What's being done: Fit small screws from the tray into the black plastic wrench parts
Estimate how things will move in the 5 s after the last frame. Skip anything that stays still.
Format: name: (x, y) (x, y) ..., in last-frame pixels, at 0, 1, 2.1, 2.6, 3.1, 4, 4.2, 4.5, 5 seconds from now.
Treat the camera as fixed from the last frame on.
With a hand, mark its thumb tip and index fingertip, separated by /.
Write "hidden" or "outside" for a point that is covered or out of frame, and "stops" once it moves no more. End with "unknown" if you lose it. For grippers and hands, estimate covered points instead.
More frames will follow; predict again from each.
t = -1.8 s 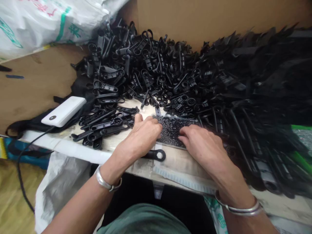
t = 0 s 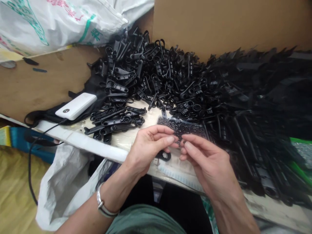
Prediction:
small dark screw: (181, 143) (181, 149) (180, 142) (173, 144) (179, 150) (177, 152) (177, 152) (175, 153) (174, 157)
left hand: (177, 137)/(174, 132) (186, 146)/(179, 134) (180, 145)/(180, 133) (172, 147)/(176, 136) (175, 153)/(176, 144) (175, 155)/(181, 153) (173, 154)/(181, 152) (171, 155)/(179, 148) (153, 158)/(162, 154)
right hand: (186, 145)/(184, 138) (181, 151)/(186, 151) (185, 146)/(180, 147) (178, 149)/(175, 149) (181, 152)/(182, 151) (182, 158)/(179, 156) (183, 157)/(179, 158) (181, 156)/(177, 157) (179, 158)/(177, 162)

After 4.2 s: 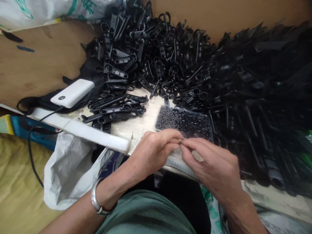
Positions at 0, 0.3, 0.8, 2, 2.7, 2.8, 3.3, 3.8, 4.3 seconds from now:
small dark screw: (180, 142) (178, 142) (177, 147) hidden hidden hidden hidden hidden hidden
left hand: (176, 144)/(184, 142) (174, 145)/(182, 137) (154, 147)/(164, 143) (158, 151)/(165, 149) (153, 152)/(165, 156) (153, 153)/(165, 156) (154, 153)/(162, 160) (154, 153)/(164, 156) (155, 151)/(162, 154)
right hand: (187, 147)/(183, 147) (184, 145)/(180, 147) (182, 148)/(180, 151) (170, 152)/(168, 156) (169, 149)/(175, 160) (170, 150)/(174, 160) (178, 152)/(173, 158) (174, 151)/(177, 160) (170, 147)/(175, 160)

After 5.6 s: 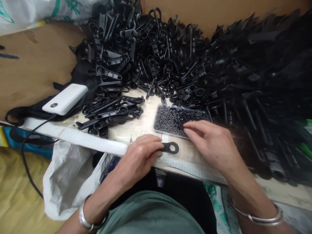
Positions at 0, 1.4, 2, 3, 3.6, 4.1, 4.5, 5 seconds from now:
small dark screw: hidden hidden (184, 132) (184, 140) (182, 138) (175, 145) stops
left hand: (161, 150)/(168, 148) (173, 115)/(174, 121) (185, 130)/(182, 130) (190, 139)/(183, 133) (187, 140)/(182, 137) (179, 144)/(177, 142) (174, 144)/(180, 140) (172, 143)/(179, 141)
right hand: (187, 129)/(183, 126) (192, 129)/(195, 127) (184, 135)/(185, 134) (188, 141)/(182, 143) (188, 145)/(181, 142) (180, 149)/(174, 149) (180, 147)/(176, 150) (180, 148)/(178, 150)

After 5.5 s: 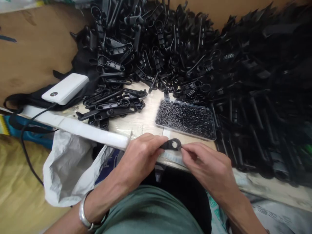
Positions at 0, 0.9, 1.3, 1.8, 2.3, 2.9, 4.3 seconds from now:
black plastic wrench part: (168, 144) (164, 144) (166, 143) (160, 142) (165, 141) (174, 144) (166, 145)
small dark screw: (181, 147) hidden hidden hidden hidden (182, 146) (194, 147)
left hand: (161, 148)/(170, 143) (161, 149)/(168, 143) (164, 148)/(171, 151) (160, 150)/(169, 155) (166, 147)/(171, 152) (171, 150)/(173, 147) (158, 149)/(163, 148)
right hand: (185, 149)/(183, 152) (177, 152)/(176, 160) (177, 150)/(174, 153) (173, 149)/(170, 150) (177, 148)/(174, 150) (186, 149)/(184, 150) (198, 149)/(195, 148)

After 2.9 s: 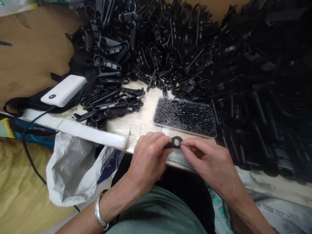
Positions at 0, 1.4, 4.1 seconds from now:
black plastic wrench part: (172, 143) (163, 144) hidden
small dark screw: (180, 144) (193, 145) (178, 155)
left hand: (169, 149)/(172, 145) (155, 148)/(161, 147) (187, 162)/(178, 157)
right hand: (185, 147)/(183, 149) (197, 147)/(195, 146) (184, 163)/(181, 160)

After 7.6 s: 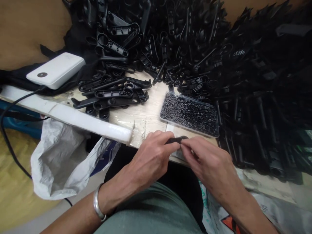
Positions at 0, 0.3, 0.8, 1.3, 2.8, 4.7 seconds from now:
black plastic wrench part: (174, 140) (175, 141) (174, 141) (174, 140) (182, 143) hidden
left hand: (171, 148)/(180, 151) (170, 148)/(179, 151) (169, 147)/(178, 151) (170, 147)/(180, 150) (172, 153)/(191, 147) (117, 92)/(120, 98)
right hand: (185, 148)/(181, 149) (186, 147)/(182, 146) (185, 143)/(189, 154) (193, 149)/(187, 154) (198, 148)/(193, 135) unknown

